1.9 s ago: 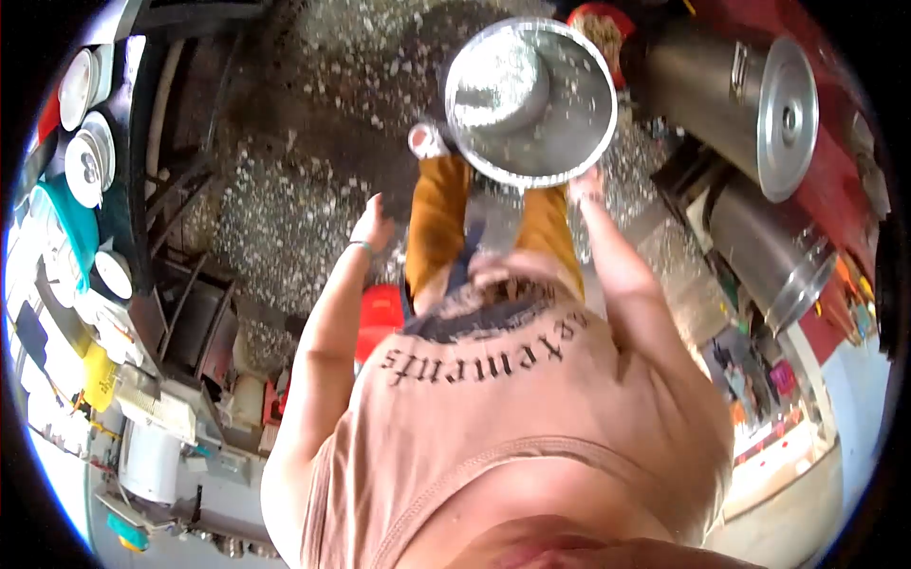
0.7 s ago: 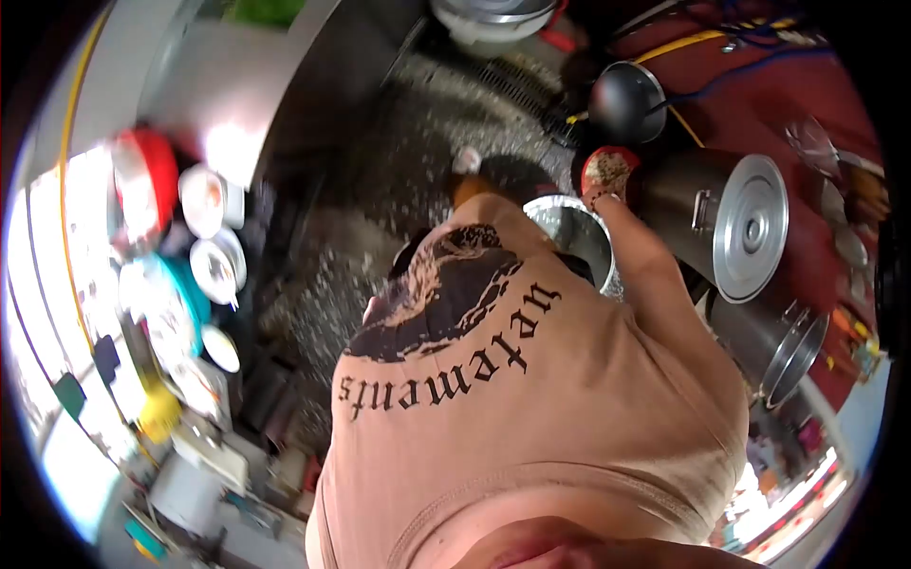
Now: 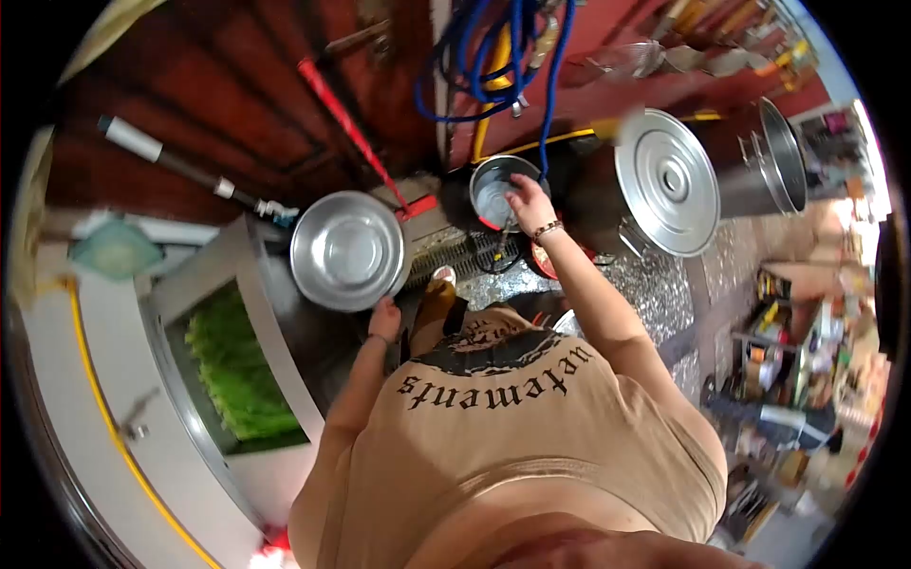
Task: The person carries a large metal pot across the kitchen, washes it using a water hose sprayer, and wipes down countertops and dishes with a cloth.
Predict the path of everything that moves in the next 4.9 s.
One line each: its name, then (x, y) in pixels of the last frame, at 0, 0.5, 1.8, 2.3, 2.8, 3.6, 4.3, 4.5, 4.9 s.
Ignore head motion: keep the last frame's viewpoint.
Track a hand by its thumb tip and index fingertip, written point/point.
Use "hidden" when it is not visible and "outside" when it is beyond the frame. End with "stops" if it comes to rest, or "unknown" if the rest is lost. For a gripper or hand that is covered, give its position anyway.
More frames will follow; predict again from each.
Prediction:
metal spray gun with blue hose: (504, 235) (504, 235) (496, 229) (486, 239) (528, 280) (367, 234) outside (321, 24) (323, 39)
left hand: (394, 309)/(390, 300) (486, 171)/(492, 155) (441, 313)/(444, 305) (448, 320)/(451, 312) (550, 191)/(559, 175) (403, 275)/(405, 267) (295, 82)/(290, 64) (302, 184)/(301, 167) (320, 272)/(319, 267)
right hand: (508, 197)/(512, 181) (597, 98)/(599, 87) (496, 229)/(505, 237) (496, 244)/(501, 248) (538, 290)/(539, 290) (409, 290)/(406, 243) outside (352, 0)/outside (361, 17)/(379, 0)

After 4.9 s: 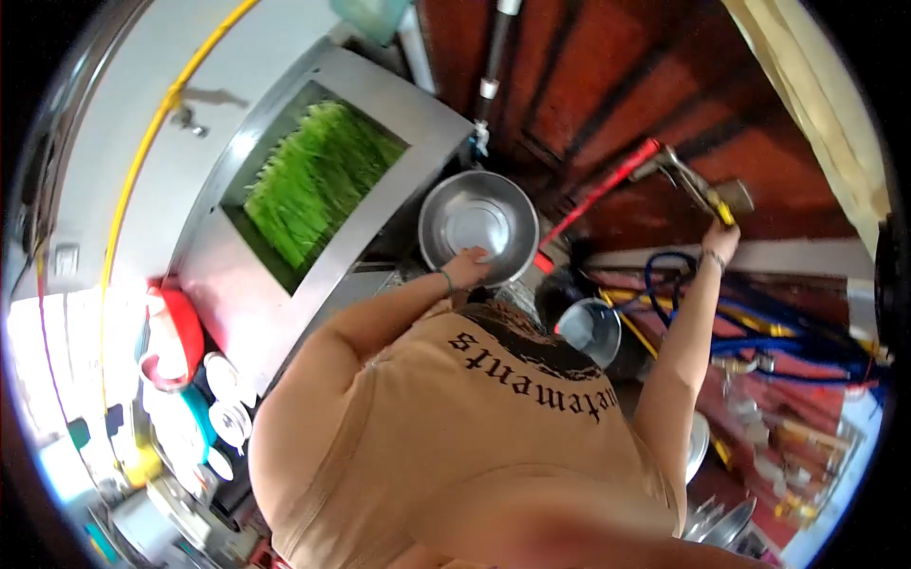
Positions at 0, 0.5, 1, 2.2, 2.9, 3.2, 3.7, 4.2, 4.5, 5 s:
red plastic water scoop: hidden hidden hidden (596, 368) (597, 340) (596, 332) (593, 325) (605, 339) (600, 373) (525, 471)
left hand: (488, 271)/(486, 260) (387, 168)/(381, 153) unknown
right hand: (717, 216)/(734, 222) (575, 205)/(594, 178) (439, 194)/(443, 160) (561, 374)/(559, 371) (580, 345)/(577, 351) (580, 338)/(580, 342) (570, 329)/(567, 334) (576, 352)/(574, 352) (565, 385)/(564, 383) (493, 462)/(490, 460)

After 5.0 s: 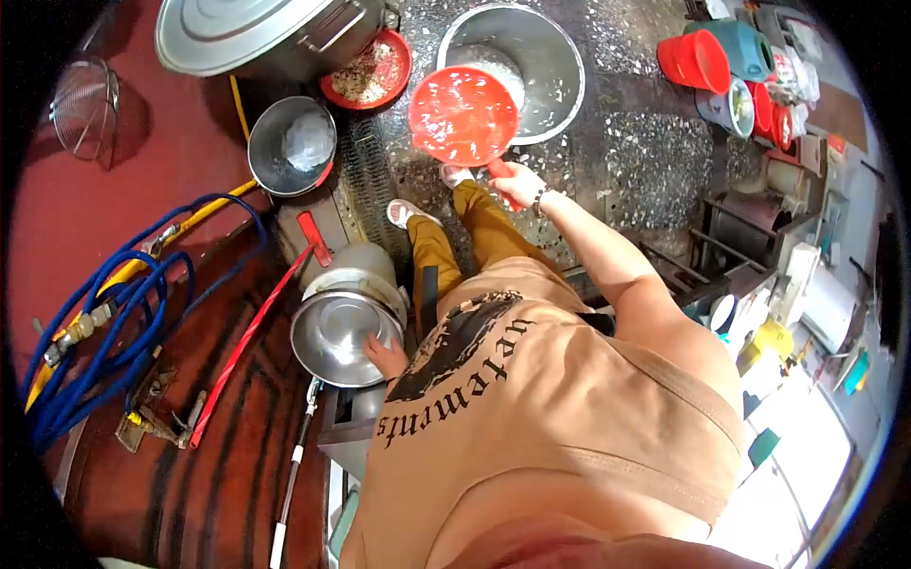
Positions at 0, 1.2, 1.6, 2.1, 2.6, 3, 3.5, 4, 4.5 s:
metal spray gun with blue hose: (159, 428) (159, 428) (159, 428) (159, 428) (159, 428) (159, 428) (168, 409) (230, 474) (395, 166)
red plastic water scoop: (464, 117) (558, 70) (576, 47) (550, 36) (332, 159) (266, 164) (275, 164) (263, 183) (263, 183)
left hand: (394, 337)/(372, 331) (439, 328)/(414, 327) (438, 323)/(413, 323) (434, 330)/(408, 331) (352, 364)/(332, 369) (155, 415)/(156, 400) (168, 489)/(176, 488) (259, 466)/(272, 467) (392, 278)/(381, 275)
right hand: (490, 182)/(493, 182) (589, 90)/(591, 91) (622, 78)/(622, 74) (573, 83)/(576, 78) (338, 176)/(339, 181) (260, 172)/(265, 184) (270, 178)/(271, 188) (229, 274)/(234, 281) (376, 143)/(371, 150)

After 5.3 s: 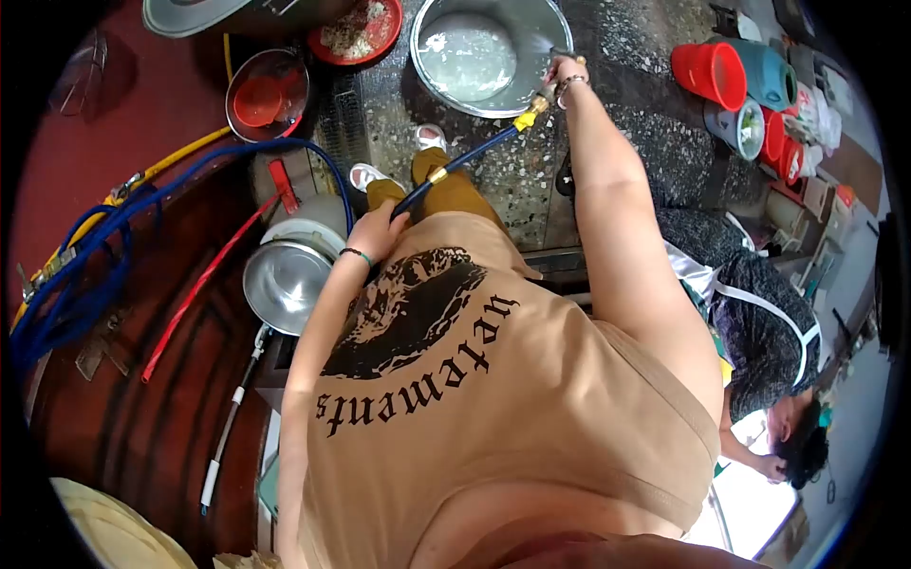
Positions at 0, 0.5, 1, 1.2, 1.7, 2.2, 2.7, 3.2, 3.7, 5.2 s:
metal spray gun with blue hose: (554, 80) (515, 89) (507, 110) (511, 117) (497, 146) (493, 148) (486, 151) (471, 138) (473, 108) (480, 110)
left hand: (399, 218)/(386, 220) (358, 249)/(350, 249) (351, 265)/(341, 264) (351, 270)/(341, 268) (336, 286)/(321, 285) (332, 244)/(313, 247) (366, 244)/(348, 245) (321, 252)/(315, 258) (317, 256)/(308, 265) (351, 278)/(337, 278)
right hand: (549, 60)/(548, 65) (511, 65)/(518, 77) (508, 85)/(510, 92) (505, 93)/(506, 106) (486, 121)/(488, 131) (480, 125)/(483, 136) (479, 127)/(473, 135) (465, 113)/(458, 122) (470, 82)/(463, 92) (475, 86)/(471, 96)

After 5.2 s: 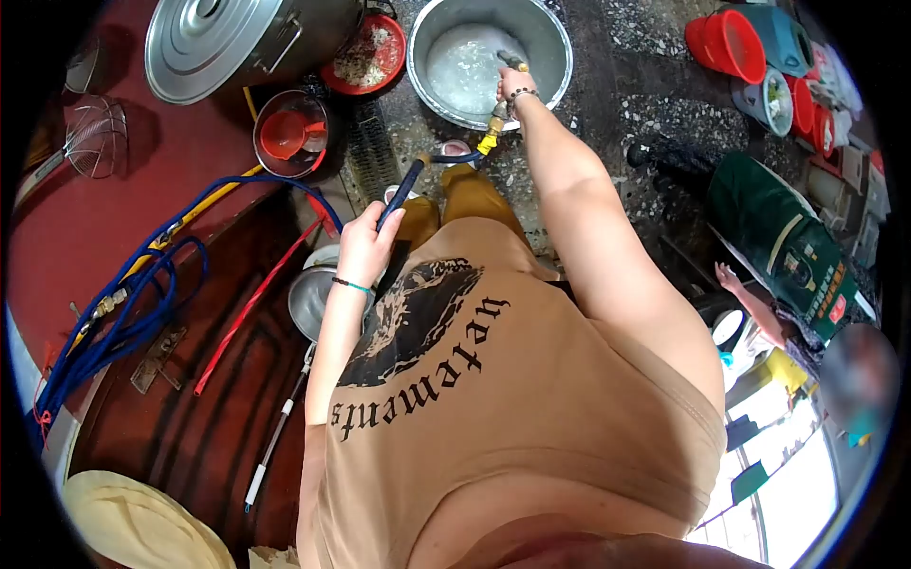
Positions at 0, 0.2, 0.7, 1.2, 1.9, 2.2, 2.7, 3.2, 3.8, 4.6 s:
metal spray gun with blue hose: (507, 83) (502, 78) (477, 68) (519, 94) (535, 89) (527, 87) (515, 84) (511, 98) (510, 102) (527, 127)
left hand: (402, 215)/(389, 220) (402, 215)/(388, 224) (405, 219)/(391, 225) (410, 221)/(398, 228) (420, 221)/(409, 225) (419, 221)/(406, 229) (413, 219)/(400, 227) (409, 214)/(396, 221) (406, 220)/(390, 229) (415, 247)/(399, 254)
right hand: (501, 70)/(500, 79) (497, 68)/(498, 77) (465, 60)/(471, 69) (519, 78)/(520, 85) (527, 70)/(525, 82) (525, 71)/(527, 81) (512, 75)/(512, 81) (505, 87)/(509, 96) (506, 94)/(508, 100) (528, 105)/(525, 115)

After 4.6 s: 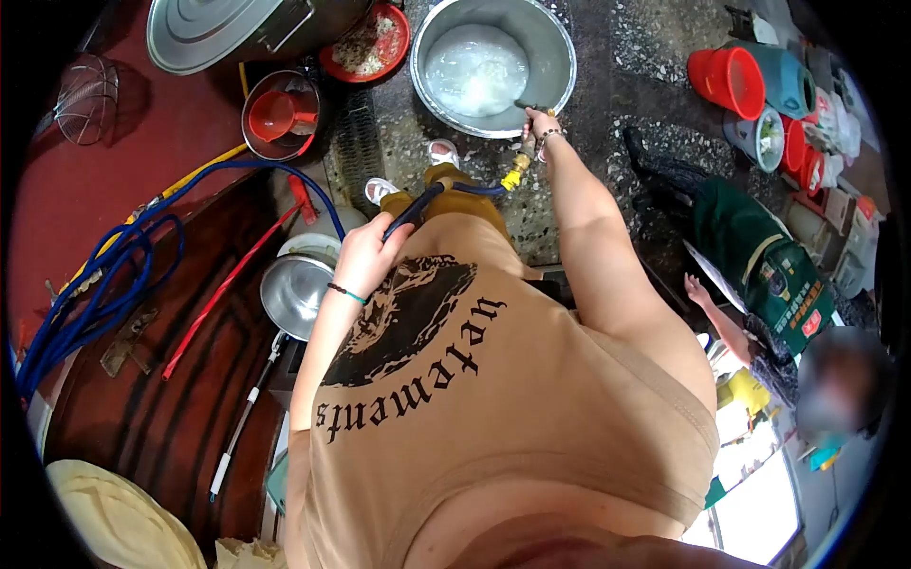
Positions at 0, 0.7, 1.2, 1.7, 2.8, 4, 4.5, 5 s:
metal spray gun with blue hose: (531, 127) (538, 157) (548, 146) (528, 101) (500, 67) (540, 92) (532, 85) (528, 107)
left hand: (411, 229)/(393, 237) (410, 256)/(394, 259) (425, 263)/(406, 269) (429, 250)/(409, 258) (425, 222)/(407, 231) (429, 219)/(409, 229) (417, 226)/(398, 235) (405, 223)/(389, 233)
right hand: (530, 109)/(525, 118) (534, 133)/(530, 141) (547, 121)/(541, 131) (513, 81)/(511, 92) (482, 57)/(482, 66) (532, 79)/(530, 90) (521, 71)/(519, 80) (521, 91)/(519, 98)

